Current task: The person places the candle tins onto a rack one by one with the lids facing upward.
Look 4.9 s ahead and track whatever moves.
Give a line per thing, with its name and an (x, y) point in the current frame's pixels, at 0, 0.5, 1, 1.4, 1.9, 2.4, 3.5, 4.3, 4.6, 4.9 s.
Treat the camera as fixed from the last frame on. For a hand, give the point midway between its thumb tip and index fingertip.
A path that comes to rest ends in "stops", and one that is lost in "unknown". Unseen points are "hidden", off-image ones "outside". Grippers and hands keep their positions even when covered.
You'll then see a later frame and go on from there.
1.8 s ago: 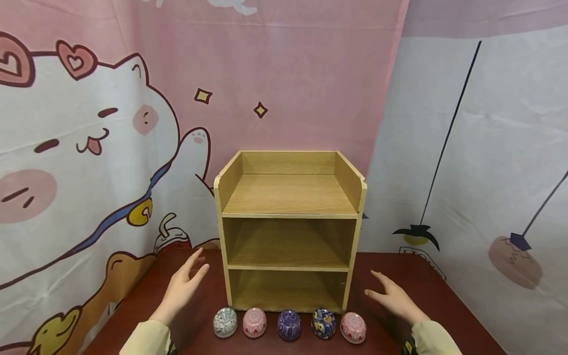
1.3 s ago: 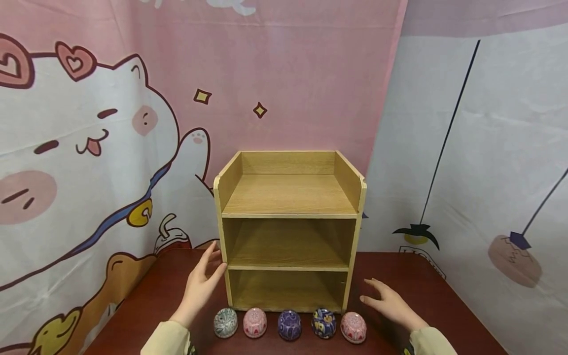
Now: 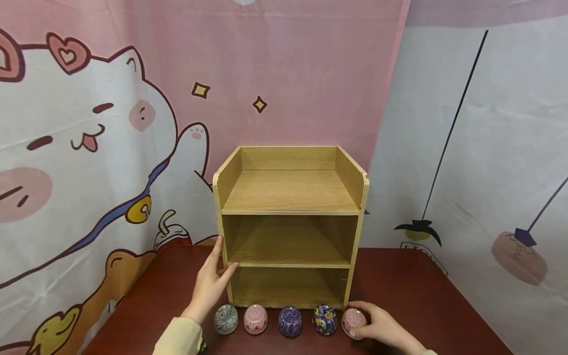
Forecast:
pink candle tin with red hearts: (354, 323) (354, 323) (354, 323) (356, 322) (353, 319) (349, 316) (350, 309) (347, 307) (344, 305) (343, 305)
right hand: (356, 318) (356, 323) (357, 325) (359, 324) (356, 319) (351, 316) (353, 309) (350, 307) (346, 304) (346, 305)

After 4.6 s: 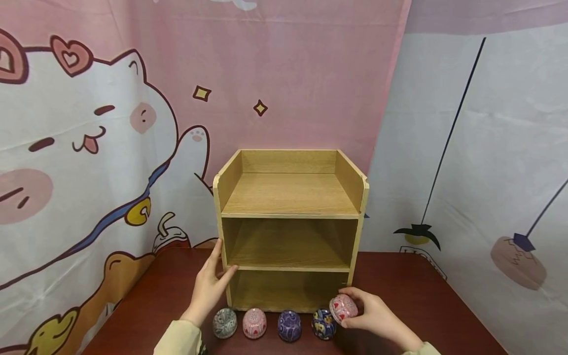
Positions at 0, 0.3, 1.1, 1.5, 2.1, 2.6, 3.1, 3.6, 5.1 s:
pink candle tin with red hearts: (343, 309) (342, 309) (335, 301) (333, 298) (332, 302) (332, 299) (331, 299) (332, 300) (325, 288)
right hand: (346, 308) (345, 309) (338, 301) (335, 297) (334, 302) (335, 300) (332, 298) (331, 300) (328, 289)

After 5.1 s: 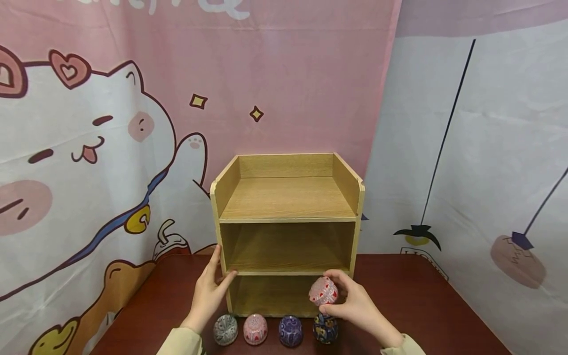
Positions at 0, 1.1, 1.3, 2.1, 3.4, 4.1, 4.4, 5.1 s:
pink candle tin with red hearts: (324, 291) (313, 278) (310, 275) (305, 263) (295, 232) (288, 211) (283, 199) (269, 189)
right hand: (327, 292) (318, 278) (317, 276) (309, 262) (300, 233) (292, 210) (287, 199) (273, 188)

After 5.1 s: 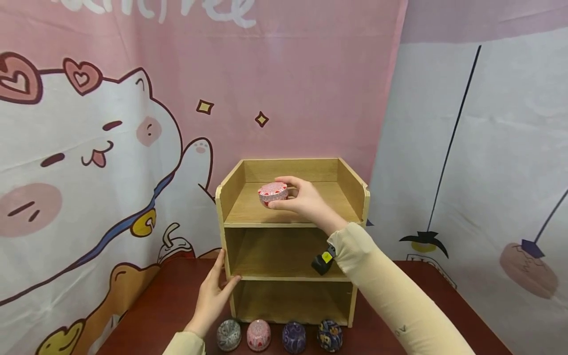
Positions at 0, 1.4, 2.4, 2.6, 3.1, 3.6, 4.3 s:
pink candle tin with red hearts: (273, 193) (249, 195) (243, 203) (242, 203) (240, 207) stops
right hand: (277, 192) (252, 194) (247, 201) (247, 202) (246, 205) (245, 205) (251, 201)

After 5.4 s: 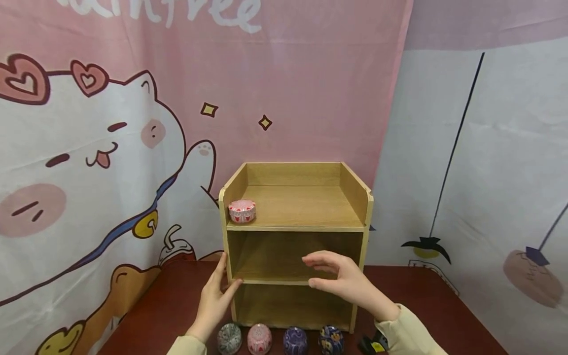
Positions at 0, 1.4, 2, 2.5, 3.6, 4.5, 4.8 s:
navy candle tin with yellow flowers: (332, 341) (332, 341) (332, 341) (332, 338) (331, 329) stops
right hand: (312, 270) (330, 337) (331, 341) (331, 338) (332, 331) stops

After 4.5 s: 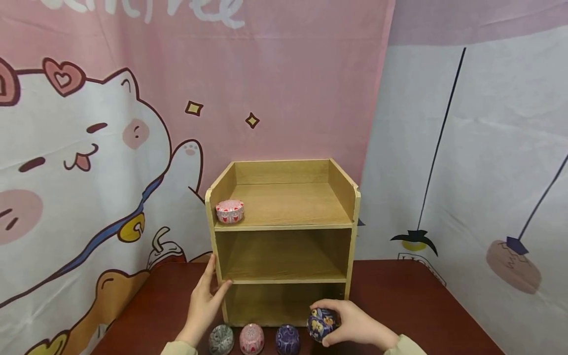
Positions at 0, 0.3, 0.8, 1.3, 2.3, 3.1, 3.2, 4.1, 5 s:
navy candle tin with yellow flowers: (322, 323) (321, 323) (319, 320) (315, 316) (311, 310) (310, 306) (311, 305) (311, 303) (309, 299)
right hand: (322, 325) (322, 324) (320, 321) (317, 317) (312, 309) (313, 307) (313, 306) (311, 300) (309, 299)

